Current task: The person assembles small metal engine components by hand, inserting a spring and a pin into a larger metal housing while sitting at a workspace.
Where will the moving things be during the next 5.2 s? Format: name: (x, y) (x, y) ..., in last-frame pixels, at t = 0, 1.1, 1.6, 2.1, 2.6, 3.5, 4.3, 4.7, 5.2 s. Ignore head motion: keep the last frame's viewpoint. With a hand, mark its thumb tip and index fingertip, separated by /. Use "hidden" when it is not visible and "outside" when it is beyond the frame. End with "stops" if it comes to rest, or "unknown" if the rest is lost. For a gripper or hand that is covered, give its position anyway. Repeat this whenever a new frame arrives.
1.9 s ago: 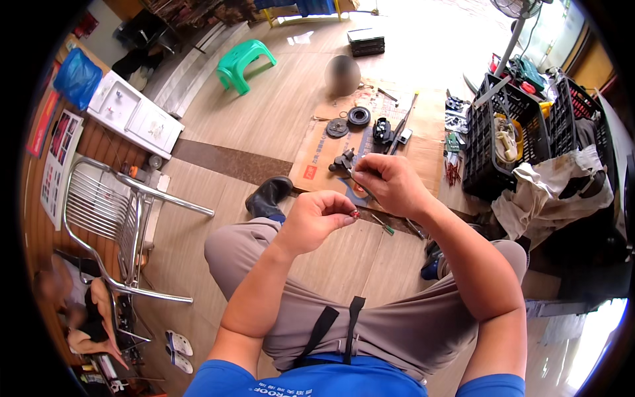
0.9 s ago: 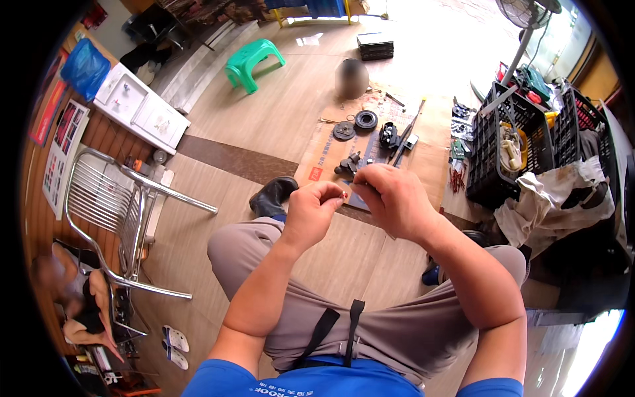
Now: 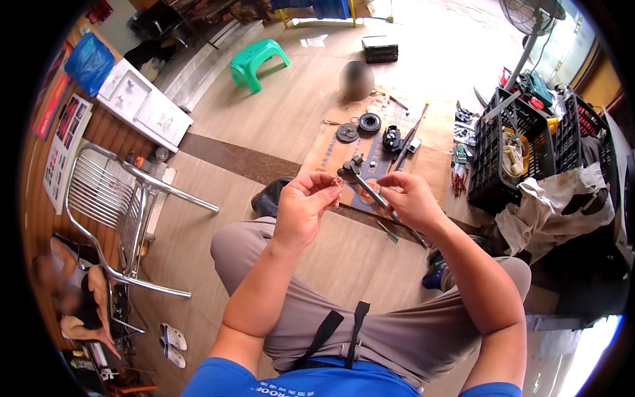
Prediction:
small red copper-wire coil: (337, 182) (347, 192) (353, 197) (342, 184) (355, 202) (357, 209) (361, 217) (341, 184) (341, 184)
left hand: (335, 185)/(335, 179) (346, 199)/(347, 191) (348, 196)/(348, 191) (339, 190)/(339, 184) (353, 206)/(355, 201) (355, 212)/(357, 204) (357, 220)/(360, 216) (339, 189)/(339, 183) (340, 188)/(341, 185)
right hand: (380, 192)/(377, 193) (365, 192)/(368, 196) (360, 197)/(366, 197) (372, 194)/(373, 195) (368, 194)/(375, 193) (406, 193)/(393, 178) (364, 202)/(370, 204) (358, 206)/(364, 207) (360, 208)/(363, 206)

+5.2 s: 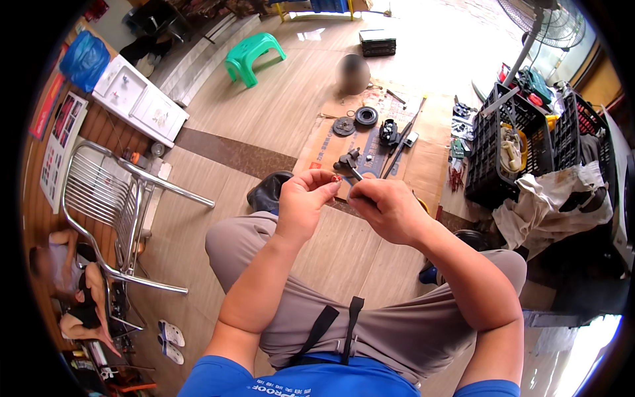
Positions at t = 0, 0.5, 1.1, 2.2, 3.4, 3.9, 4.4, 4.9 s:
small red copper-wire coil: (336, 178) (359, 213) (331, 173) (334, 176) (339, 178) (360, 205) (352, 203) (329, 174)
left hand: (335, 182)/(337, 179) (356, 219)/(359, 212) (331, 177)/(332, 174) (332, 181)/(332, 176) (336, 185)/(337, 179) (356, 209)/(357, 204) (346, 206)/(350, 200) (328, 178)/(327, 172)
right hand: (355, 202)/(359, 200) (370, 179)/(372, 178) (354, 209)/(359, 205) (374, 191)/(370, 190) (358, 192)/(359, 194) (364, 182)/(370, 183) (374, 182)/(375, 185) (371, 201)/(369, 209)

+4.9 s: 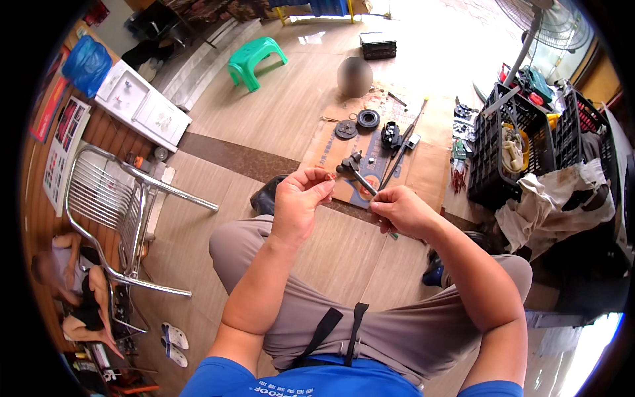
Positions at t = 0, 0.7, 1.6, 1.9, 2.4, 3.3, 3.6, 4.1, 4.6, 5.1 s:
small red copper-wire coil: (330, 177) (342, 185) (359, 201) (360, 208) (350, 194) (338, 183) (334, 180) (335, 178) (368, 217) (329, 173)
left hand: (329, 181)/(329, 175) (342, 190)/(343, 184) (354, 204)/(356, 198) (357, 214)/(359, 206) (348, 198)/(348, 192) (338, 188)/(338, 183) (332, 185)/(333, 179) (333, 183)/(334, 179) (363, 221)/(365, 214) (327, 179)/(326, 172)
right hand: (372, 203)/(371, 212) (354, 198)/(356, 200) (365, 190)/(367, 189) (368, 188)/(370, 186) (363, 200)/(369, 199) (366, 190)/(372, 190) (362, 196)/(367, 195) (355, 204)/(360, 202) (370, 187)/(373, 185) (366, 199)/(368, 200)

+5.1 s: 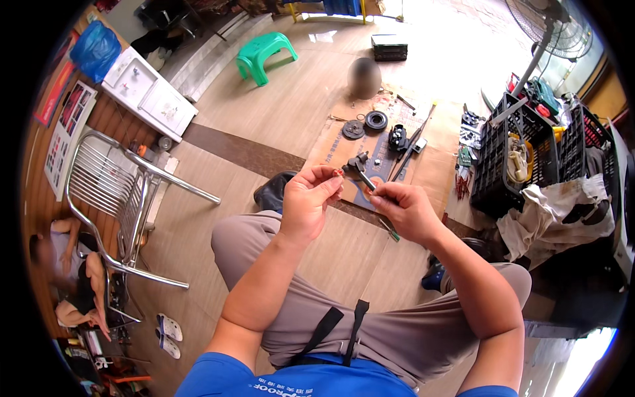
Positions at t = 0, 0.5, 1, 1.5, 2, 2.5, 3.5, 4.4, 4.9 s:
small red copper-wire coil: (338, 173) (366, 207) (347, 185) (330, 170) (371, 226) (334, 171) (352, 188) stops
left hand: (337, 178)/(336, 171) (361, 209)/(363, 204) (344, 190)/(346, 185) (331, 173)/(331, 169) (365, 226)/(367, 220) (332, 177)/(332, 171) (352, 193)/(353, 187) (351, 190)/(350, 184) (352, 195)/(353, 188)
right hand: (374, 200)/(375, 201) (377, 187)/(381, 186) (386, 187)/(389, 192) (373, 213)/(377, 212) (401, 168)/(404, 169) (384, 204)/(380, 208) (361, 200)/(363, 200) (364, 202)/(369, 201) (379, 187)/(380, 187)

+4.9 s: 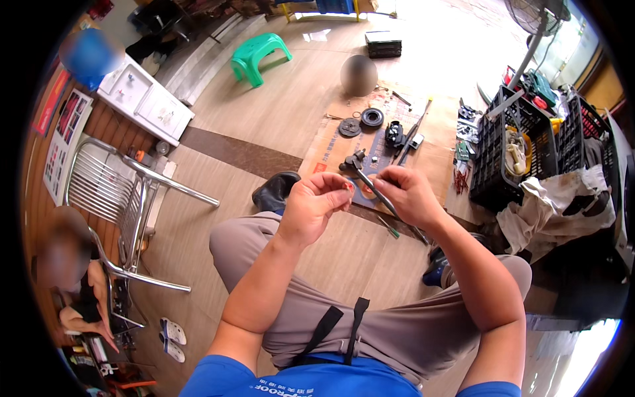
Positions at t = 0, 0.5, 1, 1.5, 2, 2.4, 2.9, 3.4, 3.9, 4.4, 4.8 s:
small red copper-wire coil: (348, 187) (346, 184) (354, 201) (343, 183) (351, 194) (347, 195) (355, 204) (358, 211) (344, 185) (352, 191) (340, 180)
left hand: (347, 193)/(349, 186) (343, 185)/(344, 182) (352, 205)/(353, 198) (338, 186)/(339, 182) (348, 200)/(352, 195) (345, 200)/(349, 194) (350, 209)/(353, 203) (352, 213)/(356, 207) (344, 190)/(343, 183) (351, 200)/(352, 192) (340, 185)/(340, 178)
right hand: (375, 184)/(376, 185) (367, 203)/(372, 200) (386, 176)/(387, 178) (382, 196)/(385, 193) (397, 166)/(399, 168) (398, 176)/(397, 182) (366, 204)/(356, 188) (363, 200)/(366, 198) (359, 204)/(364, 203) (374, 185)/(374, 186) (363, 206)/(366, 203)

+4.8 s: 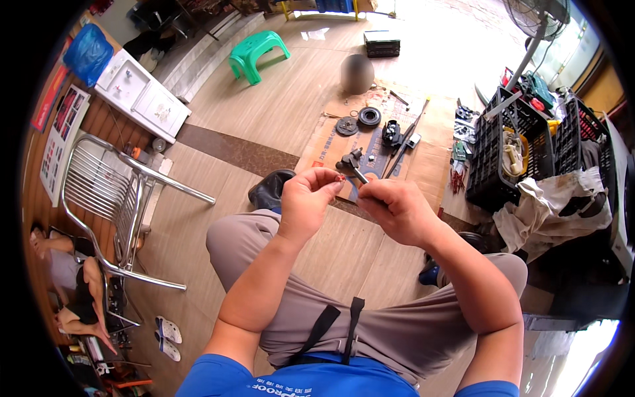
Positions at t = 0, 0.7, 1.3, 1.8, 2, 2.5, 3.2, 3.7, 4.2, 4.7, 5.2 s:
small red copper-wire coil: (339, 178) (339, 177) (348, 183) (358, 198) (351, 192) (359, 198) (364, 215) (337, 176) (348, 187) (354, 196) (340, 176)
left hand: (340, 182)/(339, 176) (339, 186)/(340, 179) (346, 188)/(346, 181) (355, 202)/(356, 194) (349, 197)/(352, 190) (356, 202)/(357, 195) (361, 220)/(363, 212) (336, 183)/(336, 176) (344, 191)/(345, 183) (349, 199)/(351, 191) (338, 183)/(339, 176)
right hand: (363, 204)/(366, 201) (379, 181)/(381, 188) (368, 188)/(356, 169) (364, 188)/(367, 185) (367, 187)/(368, 189) (369, 185)/(375, 185) (373, 182)/(376, 182) (375, 193)/(377, 198) (365, 194)/(355, 176) (361, 191)/(364, 188) (359, 198)/(363, 199)

